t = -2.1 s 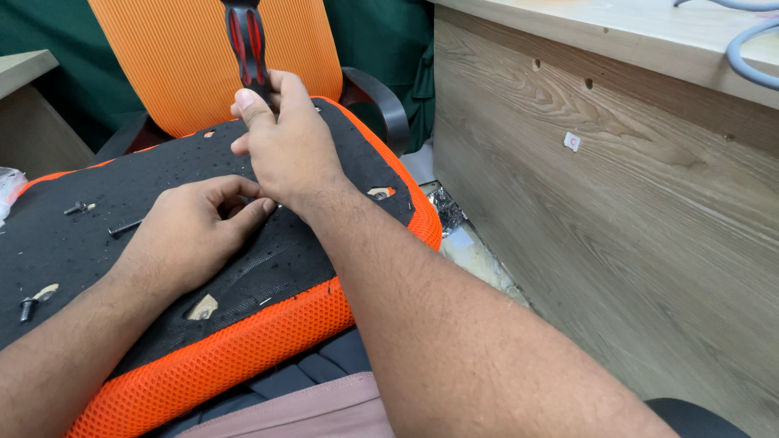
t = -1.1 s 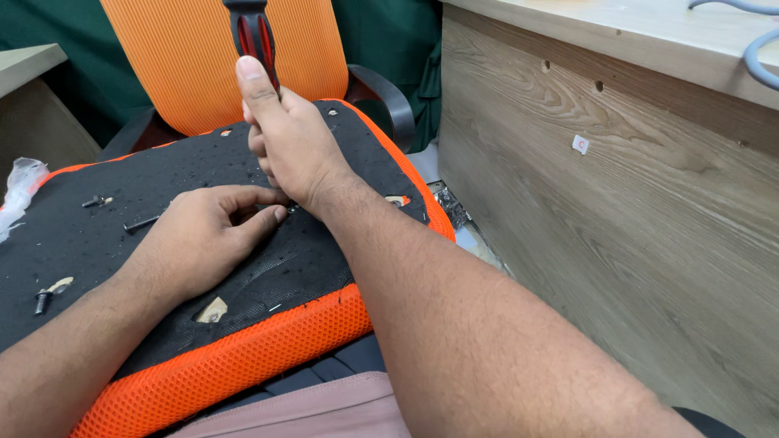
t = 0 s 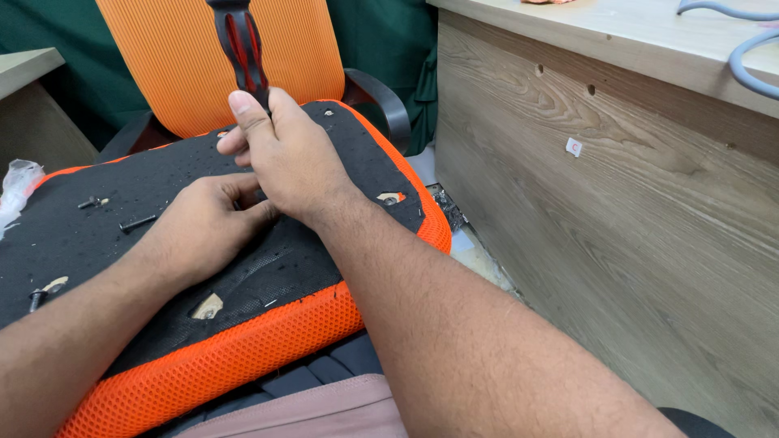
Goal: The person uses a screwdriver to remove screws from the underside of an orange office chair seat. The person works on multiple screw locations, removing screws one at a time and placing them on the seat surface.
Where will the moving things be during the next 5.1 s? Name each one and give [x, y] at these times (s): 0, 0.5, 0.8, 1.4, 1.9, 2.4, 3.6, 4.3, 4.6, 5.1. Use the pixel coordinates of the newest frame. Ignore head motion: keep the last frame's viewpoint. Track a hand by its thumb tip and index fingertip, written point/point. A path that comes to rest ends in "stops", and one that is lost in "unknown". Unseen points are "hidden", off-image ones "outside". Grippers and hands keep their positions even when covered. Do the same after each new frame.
red and black screwdriver: [253, 80] [244, 86] [236, 81] [250, 94] [258, 96] [268, 91] [245, 99] [264, 93] stops
left hand: [277, 204]/[278, 202] [286, 201]/[282, 209] [288, 202]/[281, 213] [286, 204]/[277, 210] [266, 219]/[250, 187] [255, 216]/[244, 189] stops
right hand: [234, 93]/[237, 124] [227, 107]/[257, 103] [234, 92]/[235, 95] [244, 122]/[254, 117] [265, 135]/[254, 140] [269, 144]/[256, 141] [260, 158]/[261, 147] [268, 145]/[260, 147] stops

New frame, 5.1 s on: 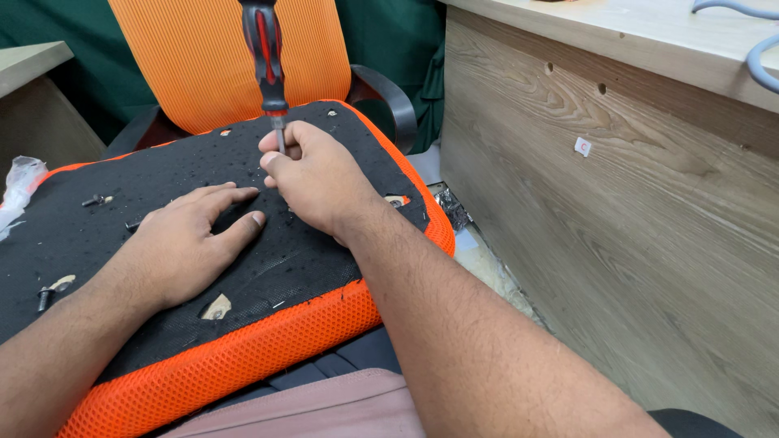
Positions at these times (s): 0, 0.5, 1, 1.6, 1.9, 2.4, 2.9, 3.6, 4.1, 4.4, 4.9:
red and black screwdriver: [274, 97] [251, 106] [225, 114] [249, 97] [238, 103] [248, 161] [251, 193] stops
left hand: [259, 221]/[248, 195] [257, 221]/[248, 196] [257, 221]/[247, 196] [256, 221]/[247, 195] [257, 221]/[245, 196] [200, 194]/[127, 133] [226, 211]/[224, 189] [225, 214]/[220, 191] stops
right hand: [272, 153]/[263, 153] [259, 163]/[260, 150] [253, 160]/[248, 153] [262, 152]/[254, 143] [261, 149]/[244, 144] [292, 177]/[280, 157] [291, 197]/[301, 180] [284, 203]/[296, 188] [273, 201]/[281, 196] [271, 205]/[279, 198] [272, 194]/[288, 179]

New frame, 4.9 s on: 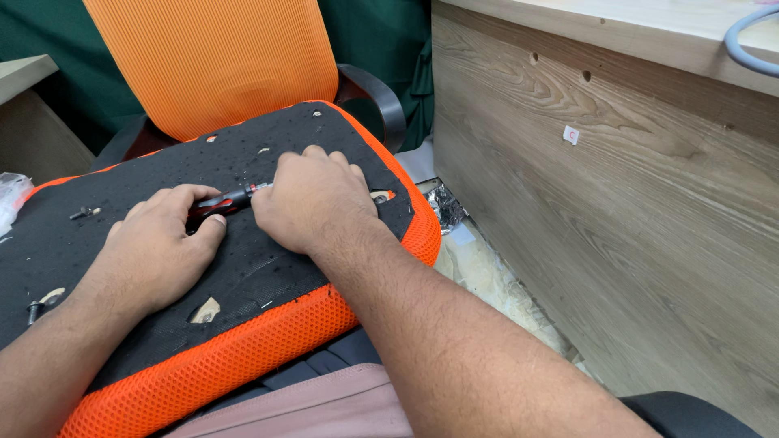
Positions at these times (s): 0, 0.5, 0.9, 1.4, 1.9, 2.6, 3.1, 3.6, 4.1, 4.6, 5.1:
right hand: [263, 197]/[279, 181] [260, 208]/[269, 195] [257, 205]/[275, 191] [254, 201]/[264, 193] [251, 214]/[260, 199] [273, 204]/[279, 187] [269, 207]/[276, 193] [270, 208]/[279, 199] [266, 207]/[279, 193] [268, 210]/[278, 212] [283, 215]/[271, 203]

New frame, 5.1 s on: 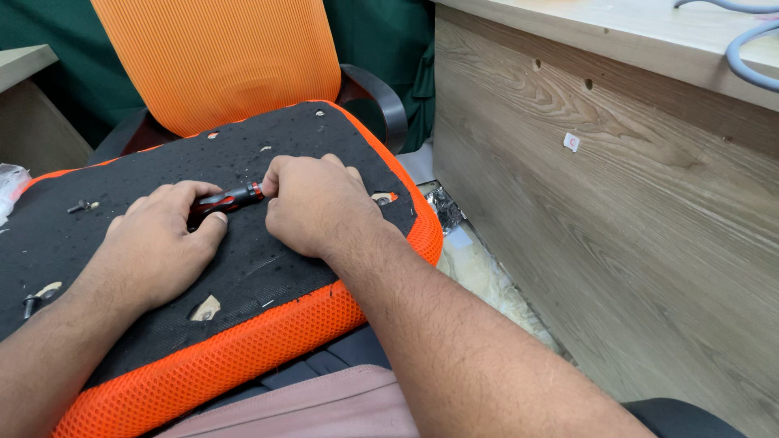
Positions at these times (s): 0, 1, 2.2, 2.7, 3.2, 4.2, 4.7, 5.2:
red and black screwdriver: [241, 195] [238, 199] [192, 169] [192, 187] [182, 229] [261, 69] [312, 61] [297, 61]
long black bolt: hidden hidden hidden hidden hidden [238, 193] [286, 187] [287, 194]
left hand: [219, 220]/[211, 196] [222, 221]/[215, 197] [174, 191]/[166, 199] [151, 204]/[165, 201] [119, 245]/[160, 230] [224, 185]/[227, 194] [282, 199]/[288, 174] [283, 189]/[277, 186]
right hand: [283, 212]/[271, 199] [263, 199]/[270, 196] [174, 252]/[185, 198] [178, 248]/[191, 232] [217, 225]/[210, 195] [279, 95]/[268, 114] [298, 95]/[285, 100] [291, 100]/[283, 103]

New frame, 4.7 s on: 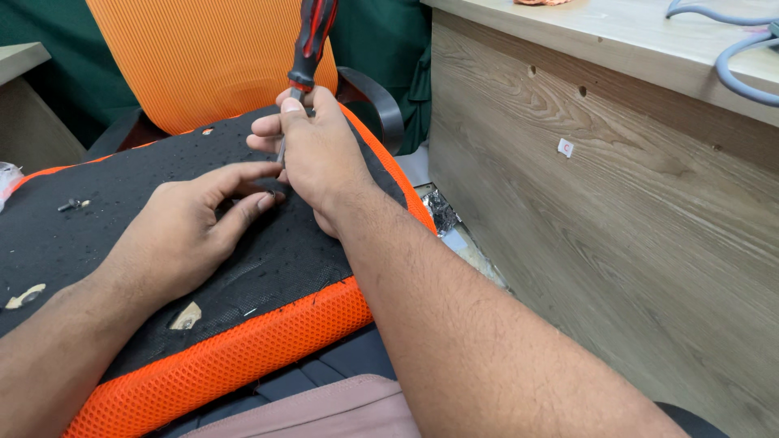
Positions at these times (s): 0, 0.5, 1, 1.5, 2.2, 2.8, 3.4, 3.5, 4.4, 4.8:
red and black screwdriver: [304, 67] [289, 66] [245, 74] [228, 76] [214, 78] [220, 77] [225, 78] [220, 77] [229, 81] [234, 85]
left hand: [272, 204]/[279, 179] [273, 194]/[268, 190] [270, 195]/[267, 196] [269, 195]/[262, 199] [257, 197]/[253, 208] [252, 213]/[251, 202] [268, 217]/[262, 199] [268, 219]/[263, 206] [270, 221]/[265, 199] [270, 223]/[266, 199]
right hand: [290, 101]/[277, 105] [283, 105]/[275, 108] [248, 117]/[244, 108] [240, 140]/[236, 133] [237, 141]/[222, 127] [241, 145]/[239, 131] [238, 148]/[239, 128] [240, 144]/[234, 118] [248, 152]/[241, 145] [244, 155]/[244, 156]

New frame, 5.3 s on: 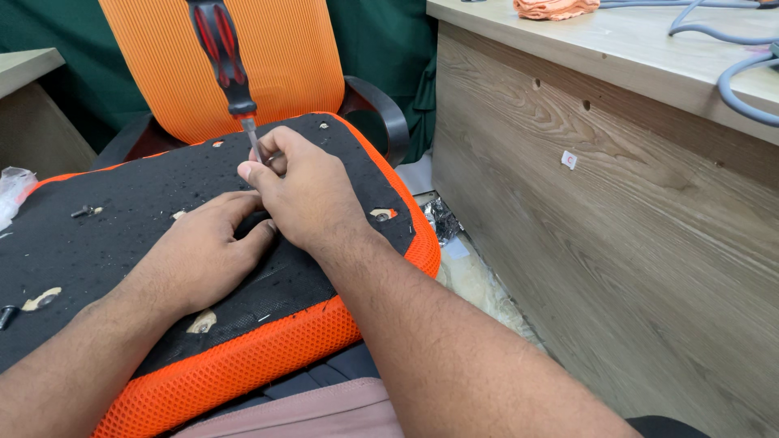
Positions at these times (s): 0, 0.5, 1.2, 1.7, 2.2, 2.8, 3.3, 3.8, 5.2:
red and black screwdriver: [239, 97] [254, 93] [256, 95] [240, 93] [208, 105] [247, 101] [243, 98] [256, 96] [253, 97]
right hand: [253, 168]/[257, 166] [257, 159]/[259, 151] [260, 161]/[255, 149] [260, 161]/[254, 143] [247, 170]/[253, 160] [251, 158]/[240, 145] [259, 166]/[265, 162] [260, 164]/[264, 151] [265, 152]/[253, 144]

